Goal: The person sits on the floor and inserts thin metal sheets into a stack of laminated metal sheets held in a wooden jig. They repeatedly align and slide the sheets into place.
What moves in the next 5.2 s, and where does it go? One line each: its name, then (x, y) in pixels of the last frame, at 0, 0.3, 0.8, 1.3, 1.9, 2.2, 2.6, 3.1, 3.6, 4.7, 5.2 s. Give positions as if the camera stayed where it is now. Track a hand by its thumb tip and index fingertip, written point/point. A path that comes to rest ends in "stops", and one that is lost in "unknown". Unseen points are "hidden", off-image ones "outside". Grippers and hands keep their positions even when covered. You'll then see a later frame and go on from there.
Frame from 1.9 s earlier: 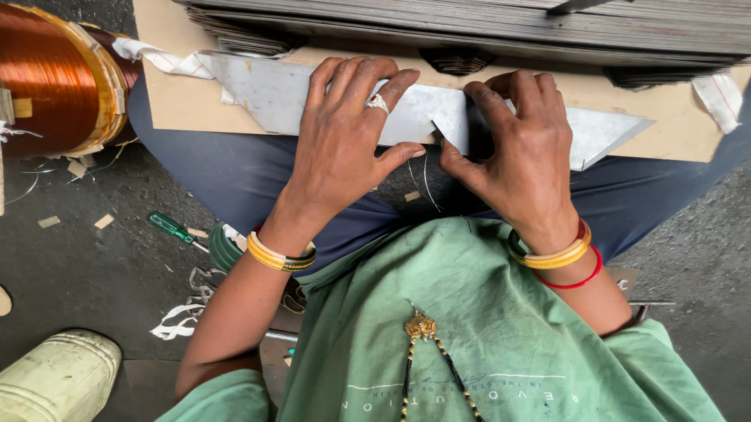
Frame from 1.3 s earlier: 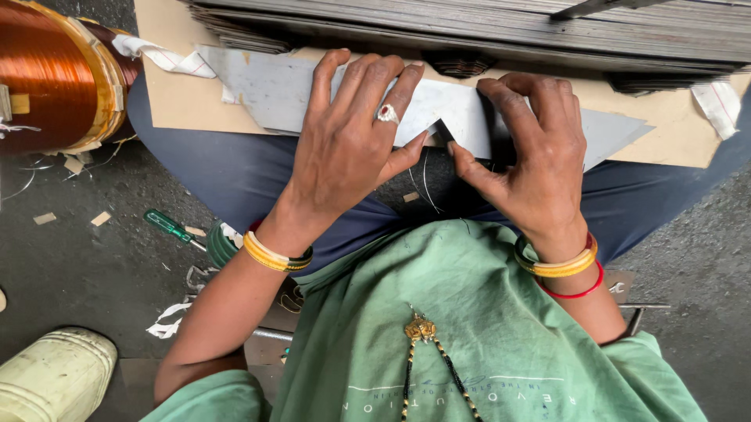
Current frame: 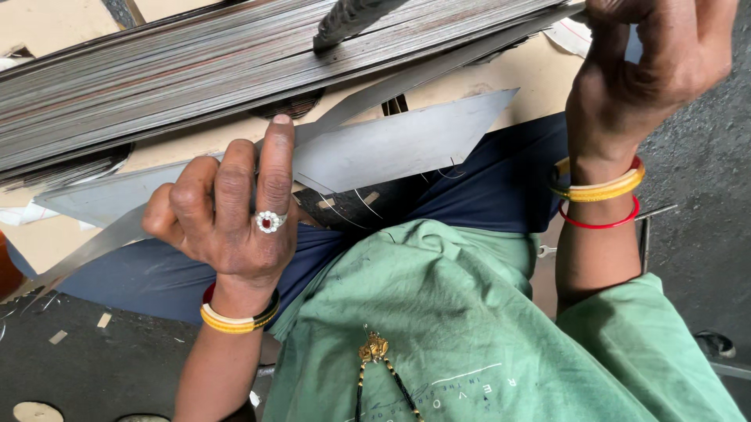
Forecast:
notched grey metal sheet: (311, 129) (294, 155) (292, 159) (296, 181) (299, 126) (301, 124) (328, 127) (311, 118) (315, 102) (326, 128) (316, 108)
left hand: (267, 145)/(278, 113) (266, 172)/(261, 140) (248, 193)/(238, 176) (251, 212)/(237, 196) (262, 144)/(264, 121) (254, 136)/(264, 110) (282, 140)/(288, 114) (274, 125)/(287, 87) (265, 127)/(270, 92) (295, 142)/(293, 107) (276, 120)/(283, 85)
right hand: (609, 22)/(617, 14) (582, 43)/(629, 16) (468, 93)/(480, 54) (465, 115)/(470, 53) (575, 28)/outside (603, 7)/outside outside/(622, 9) outside outside (543, 83)/(566, 61) (561, 63)/(607, 22)

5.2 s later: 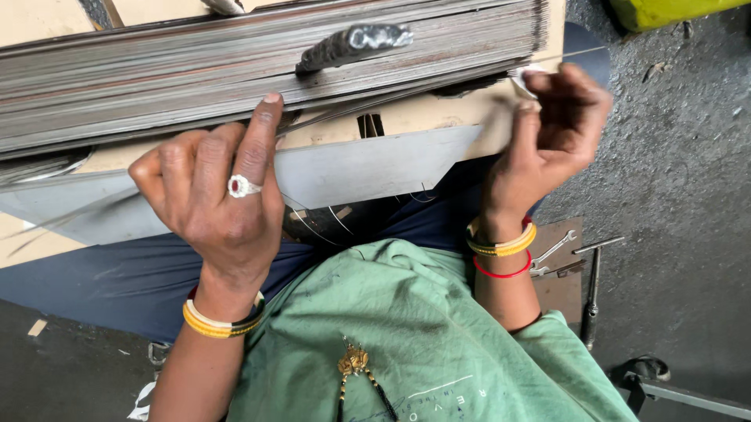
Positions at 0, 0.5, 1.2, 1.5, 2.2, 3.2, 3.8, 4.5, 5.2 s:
notched grey metal sheet: (303, 123) (282, 98) (265, 95) (265, 93) (267, 90) hidden hidden hidden hidden
notched grey metal sheet: (286, 171) (286, 171) (286, 171) (286, 171) (286, 171) (286, 171) (286, 171) (270, 152) (234, 164)
left hand: (262, 133)/(273, 100) (233, 121)/(230, 111) (175, 101)/(161, 99) (122, 113)/(117, 121) (115, 113)/(109, 117) (181, 147)/(152, 102) (246, 172)/(201, 123) (286, 178)/(232, 123) (91, 183)/(68, 180)
right hand: (531, 102)/(571, 71) (564, 58)/(566, 39) (547, 69)/(532, 38) (502, 71)/(483, 67) (484, 55)/(475, 60) unknown

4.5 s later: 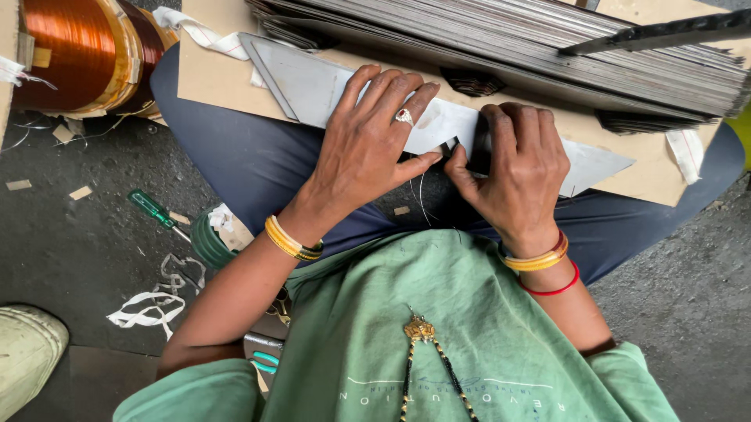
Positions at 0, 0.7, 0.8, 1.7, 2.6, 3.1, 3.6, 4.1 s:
notched grey metal sheet: (451, 122) (433, 119) (427, 110) (444, 56) (467, 69) (467, 71) hidden hidden
left hand: (434, 152)/(429, 87) (307, 82)/(303, 71) (262, 59)/(250, 56) (216, 16)/outside (375, 44)/(375, 36) (343, 29)/(344, 38) (401, 104)/(409, 64) (423, 158)/(430, 97)
right hand: (458, 144)/(490, 108) (492, 151)/(503, 146) (508, 141)/(502, 139) (541, 89)/(548, 83) (555, 102)/(556, 96) (572, 107)/(572, 108) (503, 152)/(527, 121) (457, 159)/(486, 118)

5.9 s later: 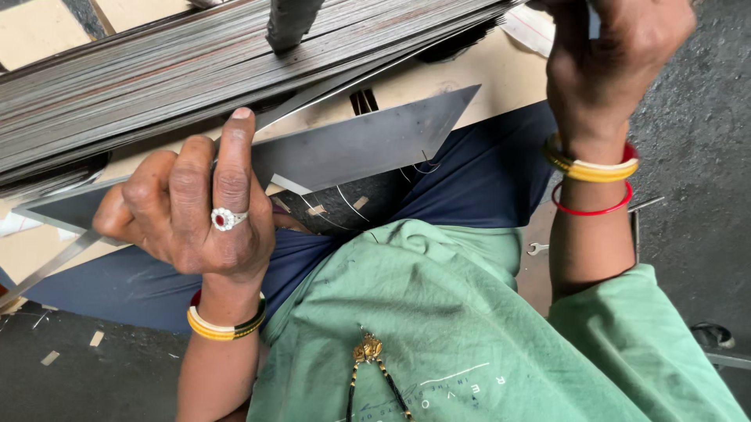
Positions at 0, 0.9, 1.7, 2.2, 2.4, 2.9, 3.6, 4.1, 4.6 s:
notched grey metal sheet: (282, 114) (274, 148) (272, 125) (285, 119) (278, 114) (274, 103) (244, 98) (221, 103) (216, 104)
left hand: (242, 137)/(245, 116) (212, 214)/(196, 196) (242, 147)/(237, 128) (258, 121)/(262, 104) (252, 126)/(261, 106) (257, 111)/(253, 95) (194, 116)/(185, 109) (109, 137)/(94, 132) (96, 146)/(82, 147)
right hand: (563, 14)/(567, 4) (429, 97)/(435, 60) (528, 41)/(567, 1) (561, 4)/outside outside (570, 4)/outside (550, 29)/outside (501, 25)/(473, 11) (471, 23)/(452, 29)

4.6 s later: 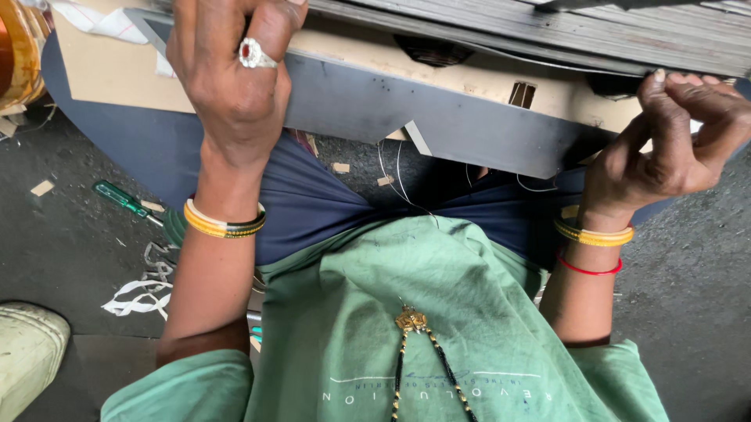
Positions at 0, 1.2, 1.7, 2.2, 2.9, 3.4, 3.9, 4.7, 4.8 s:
notched dark grey metal sheet: (413, 103) (415, 91) (401, 96) (364, 18) (382, 21) (409, 38) (416, 57) (405, 32) (401, 28)
left hand: (285, 4)/outside (397, 123)/(390, 55) (296, 80)/(303, 52) outside outside/(48, 17) outside (153, 3)/outside outside outside
right hand: (654, 85)/(640, 82) (424, 123)/(464, 80) (447, 124)/(466, 108) (469, 69)/(476, 45) (493, 108)/(488, 73) (513, 113)/(506, 85) (478, 120)/(488, 97) (474, 94)/(476, 72) (477, 88)/(471, 66)

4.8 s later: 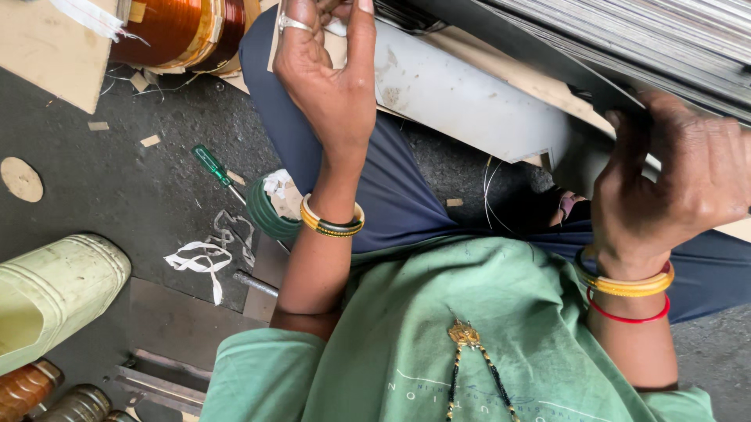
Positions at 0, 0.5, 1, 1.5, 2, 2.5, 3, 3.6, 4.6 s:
notched dark grey metal sheet: (569, 70) (567, 60) (597, 74) (611, 73) (615, 67) (605, 73) (610, 69) hidden hidden
left hand: outside (362, 1)/outside outside outside/(386, 7) outside outside/(433, 7) (453, 7)/(448, 6) (522, 167)/(553, 94) (523, 157)/(555, 91)
right hand: (630, 139)/(638, 118) (641, 134)/(647, 103) (670, 130)/(703, 100) (710, 138)/(723, 122) (709, 104)/(717, 116) (707, 115)/(711, 140) (710, 131)/(713, 126) (560, 176)/(611, 133) (563, 173)/(628, 138)

